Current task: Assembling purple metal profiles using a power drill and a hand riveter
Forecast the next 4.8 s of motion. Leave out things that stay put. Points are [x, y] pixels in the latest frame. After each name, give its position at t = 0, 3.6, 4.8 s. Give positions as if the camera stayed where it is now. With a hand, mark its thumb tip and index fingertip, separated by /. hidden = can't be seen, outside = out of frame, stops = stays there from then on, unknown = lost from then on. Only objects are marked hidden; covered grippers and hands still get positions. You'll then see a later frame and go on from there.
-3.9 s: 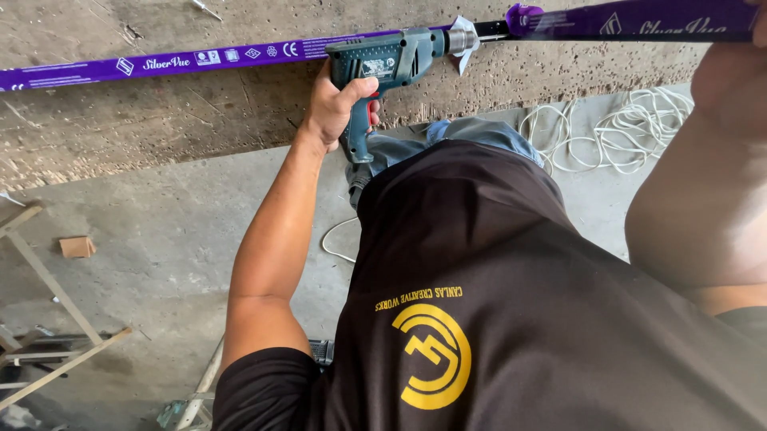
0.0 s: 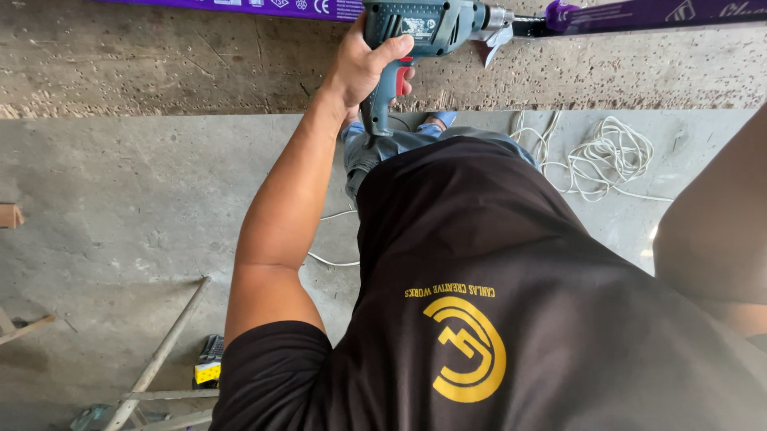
teal power drill: [413, 30] [678, 111] [761, 42]
left hand: [411, 40]/[402, 25] [675, 159]/[677, 96] outside

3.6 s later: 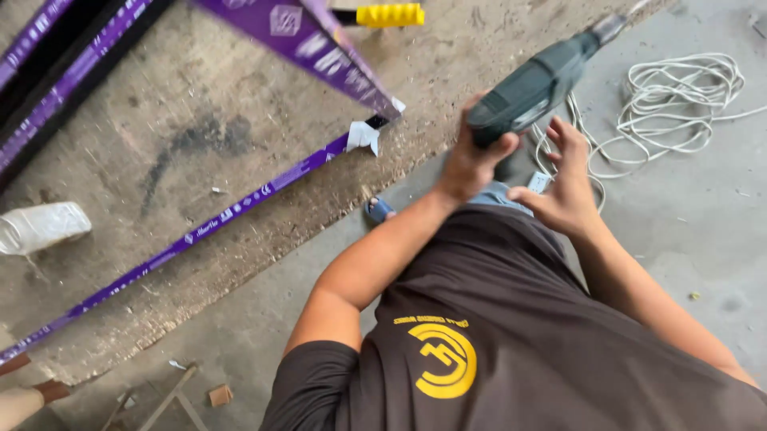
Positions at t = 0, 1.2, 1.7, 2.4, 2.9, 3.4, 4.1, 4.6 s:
teal power drill: [533, 90] [550, 8] stops
yellow-handled hand riveter: [372, 16] [259, 18] [334, 209] [371, 200] [383, 209] [380, 203] [312, 229] [355, 211]
small metal rivet: hidden hidden hidden [411, 143] [417, 164] [394, 161] [281, 214] hidden
left hand: [511, 139]/[488, 97] [247, 31]/[238, 35] [350, 234]/[332, 230] [398, 203]/[374, 196] [408, 206]/[385, 202] [408, 204]/[384, 197] [321, 219]/[311, 213] [363, 179]/[362, 183]

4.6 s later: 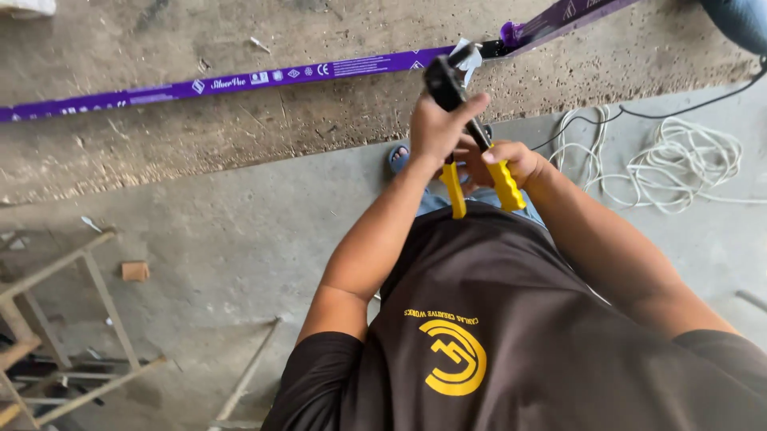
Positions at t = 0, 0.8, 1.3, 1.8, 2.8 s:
yellow-handled hand riveter: [467, 126] [471, 125] [465, 115] [479, 116] [493, 104]
left hand: [479, 94]/[458, 100] [486, 86]/[459, 94] [489, 81]/[456, 79] [488, 83]/[502, 104] [494, 85]/[517, 106]
right hand: [484, 158]/[438, 143] [481, 150]/[450, 136] [471, 140]/[454, 138] [487, 137]/[476, 148] [503, 124]/[490, 144]

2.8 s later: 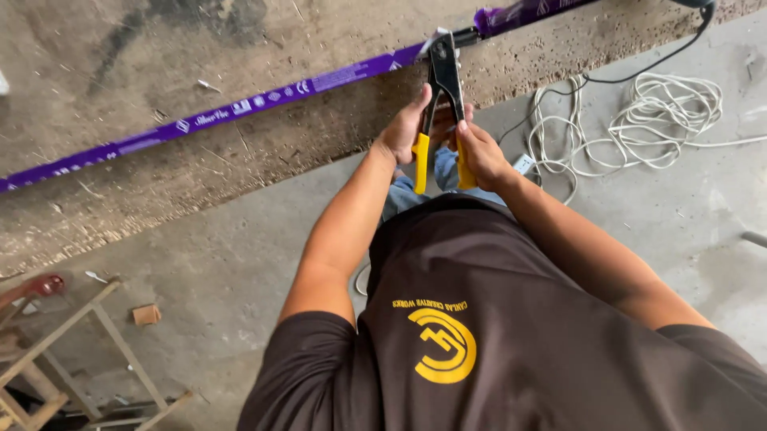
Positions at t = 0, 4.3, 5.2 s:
yellow-handled hand riveter: [445, 105] [286, 232] [364, 186]
left hand: [437, 89]/[467, 104] [301, 240]/[283, 265] [343, 196]/[353, 159]
right hand: [461, 122]/[452, 142] outside [306, 136]/[309, 108]

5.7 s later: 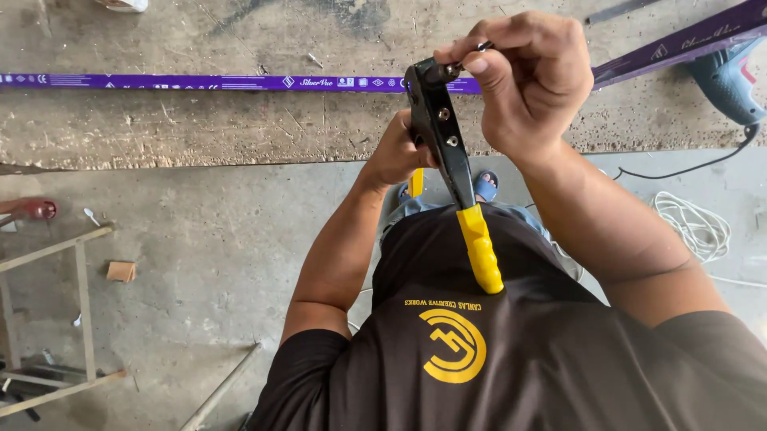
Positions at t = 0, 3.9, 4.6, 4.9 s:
yellow-handled hand riveter: [448, 156] [558, 134] [530, 125] [551, 127]
left hand: [440, 159]/[444, 155] [531, 111]/[563, 123] [521, 115]/[504, 130] [539, 116]/[561, 138]

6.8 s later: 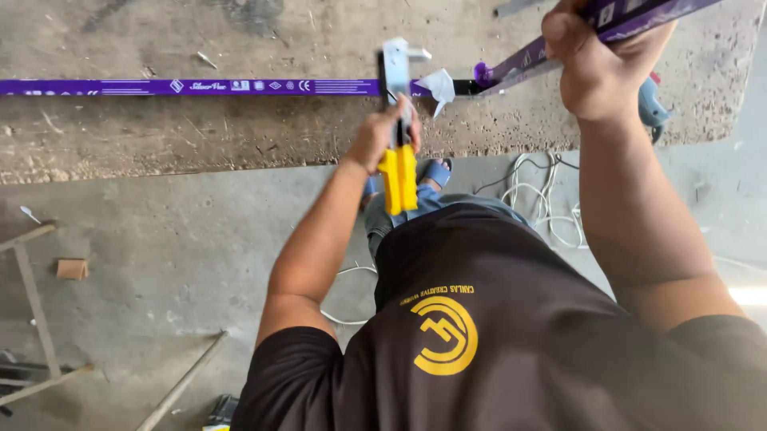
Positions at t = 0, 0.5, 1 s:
yellow-handled hand riveter: [398, 126] outside outside
left hand: [405, 94]/[418, 121] outside [346, 204]/[338, 197]
right hand: [554, 8]/[563, 41] outside/[573, 8] [473, 68]/[480, 49]

